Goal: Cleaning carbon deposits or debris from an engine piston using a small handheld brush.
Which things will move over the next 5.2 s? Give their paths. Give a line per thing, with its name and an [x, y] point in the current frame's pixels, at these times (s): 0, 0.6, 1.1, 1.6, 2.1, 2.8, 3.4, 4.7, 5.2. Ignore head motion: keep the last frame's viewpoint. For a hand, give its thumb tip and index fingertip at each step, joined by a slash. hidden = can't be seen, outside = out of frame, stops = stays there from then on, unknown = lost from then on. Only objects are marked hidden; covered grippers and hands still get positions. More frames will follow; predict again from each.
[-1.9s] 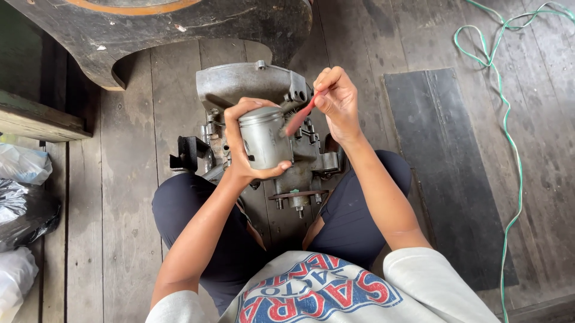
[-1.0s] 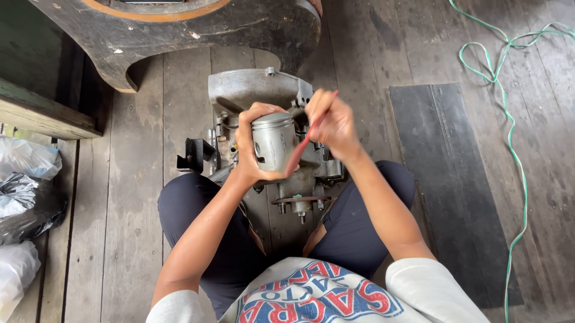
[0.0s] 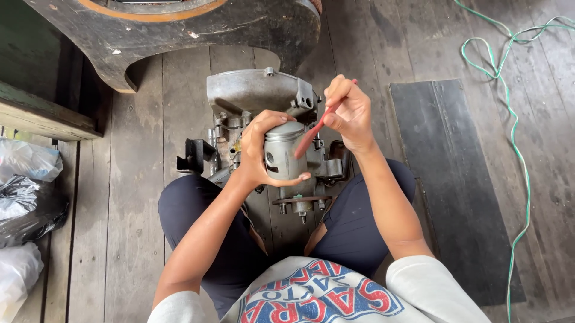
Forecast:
silver metal piston: [286, 152] [281, 151] [284, 149] [282, 152] [284, 155] [282, 153] [283, 155] [276, 152] [265, 141]
small red brush: [323, 121] [310, 150] [325, 122] [312, 152] [314, 147] [312, 144] [322, 134] [311, 147] [315, 130]
left hand: [313, 170]/[284, 121] [308, 172]/[281, 121] [311, 169]/[281, 120] [305, 178]/[280, 124] [310, 179]/[283, 127] [309, 174]/[280, 124] [308, 176]/[281, 126] [303, 177]/[273, 123] [298, 159]/[255, 113]
right hand: [321, 118]/[330, 107] [305, 154]/[313, 136] [324, 121]/[331, 111] [308, 157]/[313, 139] [312, 149]/[314, 134] [311, 145]/[314, 131] [320, 135]/[324, 122] [309, 146]/[310, 133] [315, 125]/[319, 117]

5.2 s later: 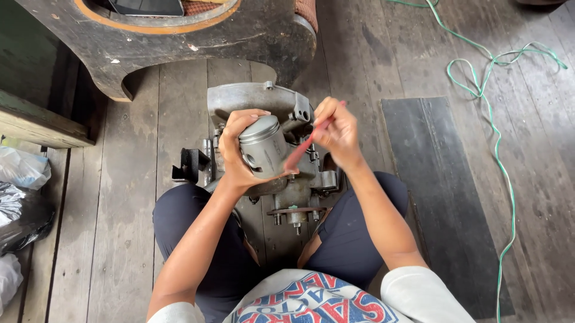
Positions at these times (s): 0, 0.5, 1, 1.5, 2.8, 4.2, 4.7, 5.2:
silver metal piston: [265, 147] [268, 155] [274, 160] stops
small red brush: [314, 137] [312, 147] [325, 135] [310, 163] [318, 135] [302, 165] [311, 146] [325, 130]
left hand: [297, 165]/[257, 119] [299, 179]/[264, 125] [303, 186]/[271, 131] [293, 190]/[268, 131] [303, 181]/[270, 127] [297, 183]/[273, 128] [305, 182]/[276, 129] [304, 183]/[274, 130]
right hand: [314, 133]/[317, 125] [310, 144]/[314, 135] [327, 126]/[331, 124] [306, 157]/[310, 149] [319, 130]/[337, 106] [298, 158]/[313, 129] [312, 138]/[323, 115] [327, 122]/[347, 105]

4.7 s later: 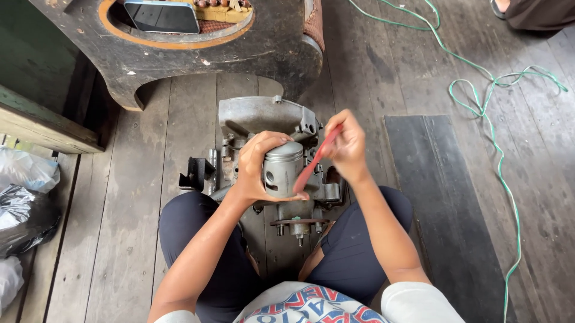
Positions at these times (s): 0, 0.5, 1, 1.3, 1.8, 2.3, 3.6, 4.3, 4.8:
small red brush: [317, 159] [331, 144] [314, 170] [328, 143] [309, 169] [316, 172] [321, 150] [319, 141] [305, 177]
right hand: [318, 151]/[329, 130] [334, 137]/[352, 121] [316, 163]/[332, 137] [331, 134]/[345, 120] [310, 166]/[322, 140] [316, 168]/[326, 140] [327, 144]/[338, 128] [332, 129]/[336, 132] [311, 160]/[320, 157]

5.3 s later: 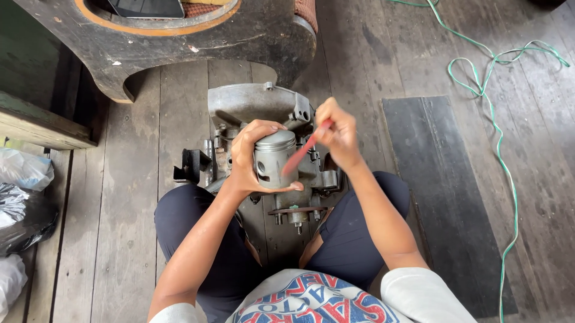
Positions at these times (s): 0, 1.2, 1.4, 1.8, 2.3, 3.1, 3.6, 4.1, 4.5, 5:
small red brush: [306, 148] [313, 135] [296, 170] [297, 166] [296, 166] [300, 164] [318, 132] [311, 143] [309, 152] [305, 162]
left hand: [305, 180]/[275, 131] [304, 178]/[273, 129] [299, 180]/[272, 129] [297, 182]/[270, 130] [301, 180]/[271, 130] [296, 180]/[269, 128] [301, 177]/[268, 128] [299, 179]/[267, 128] [299, 183]/[267, 132] [295, 186]/[269, 130]
right hand: [314, 129]/[322, 133] [323, 115]/[331, 125] [305, 144]/[316, 142] [304, 148]/[316, 145] [302, 151]/[314, 144] [304, 148]/[317, 143] [325, 115]/[337, 125] [320, 127]/[330, 129] [317, 138]/[325, 134] [309, 148]/[320, 142]

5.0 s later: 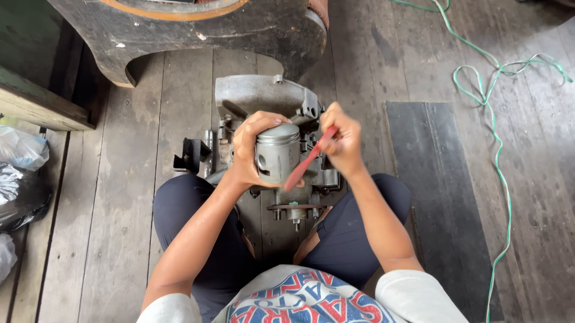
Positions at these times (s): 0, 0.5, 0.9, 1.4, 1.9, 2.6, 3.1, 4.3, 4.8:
small red brush: [311, 158] [318, 142] [312, 154] [322, 146] [316, 149] [314, 156] [319, 153] [329, 133] [308, 160]
left hand: [302, 182]/[279, 123] [304, 177]/[277, 121] [299, 175]/[277, 119] [306, 172]/[275, 119] [300, 168]/[271, 117] [303, 174]/[277, 121] [310, 174]/[284, 122] [305, 175]/[276, 117] [300, 175]/[279, 118]
right hand: [317, 144]/[327, 138] [329, 129]/[338, 129] [320, 140]/[332, 135] [327, 137]/[341, 129] [323, 138]/[334, 131] [319, 147]/[328, 133] [325, 144]/[333, 132] [336, 124]/[350, 118] [311, 148]/[325, 138]

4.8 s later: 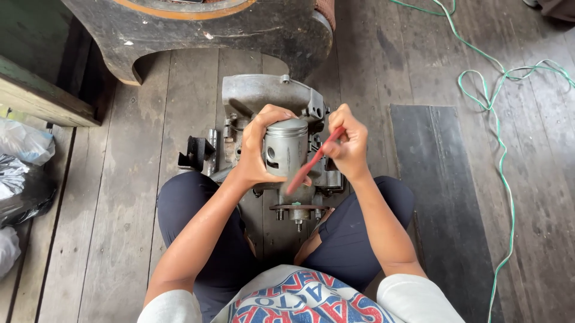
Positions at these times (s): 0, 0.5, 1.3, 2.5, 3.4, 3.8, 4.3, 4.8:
silver metal piston: [287, 149] [285, 148] [282, 146] [282, 139] stops
small red brush: [315, 160] [317, 157] [327, 136] [323, 147] [327, 139] [319, 150] [326, 136] [314, 152]
left hand: [309, 175]/[289, 117] [308, 177]/[288, 117] [310, 179]/[283, 115] [314, 166]/[263, 123] [317, 165]/[264, 122] [317, 167]/[268, 122] stops
right hand: [319, 147]/[333, 139] [322, 144]/[335, 137] [334, 130]/[343, 127] [331, 133]/[341, 128] [333, 126]/[345, 125] [324, 137]/[335, 132] [336, 123]/[348, 124] [322, 139]/[331, 134]

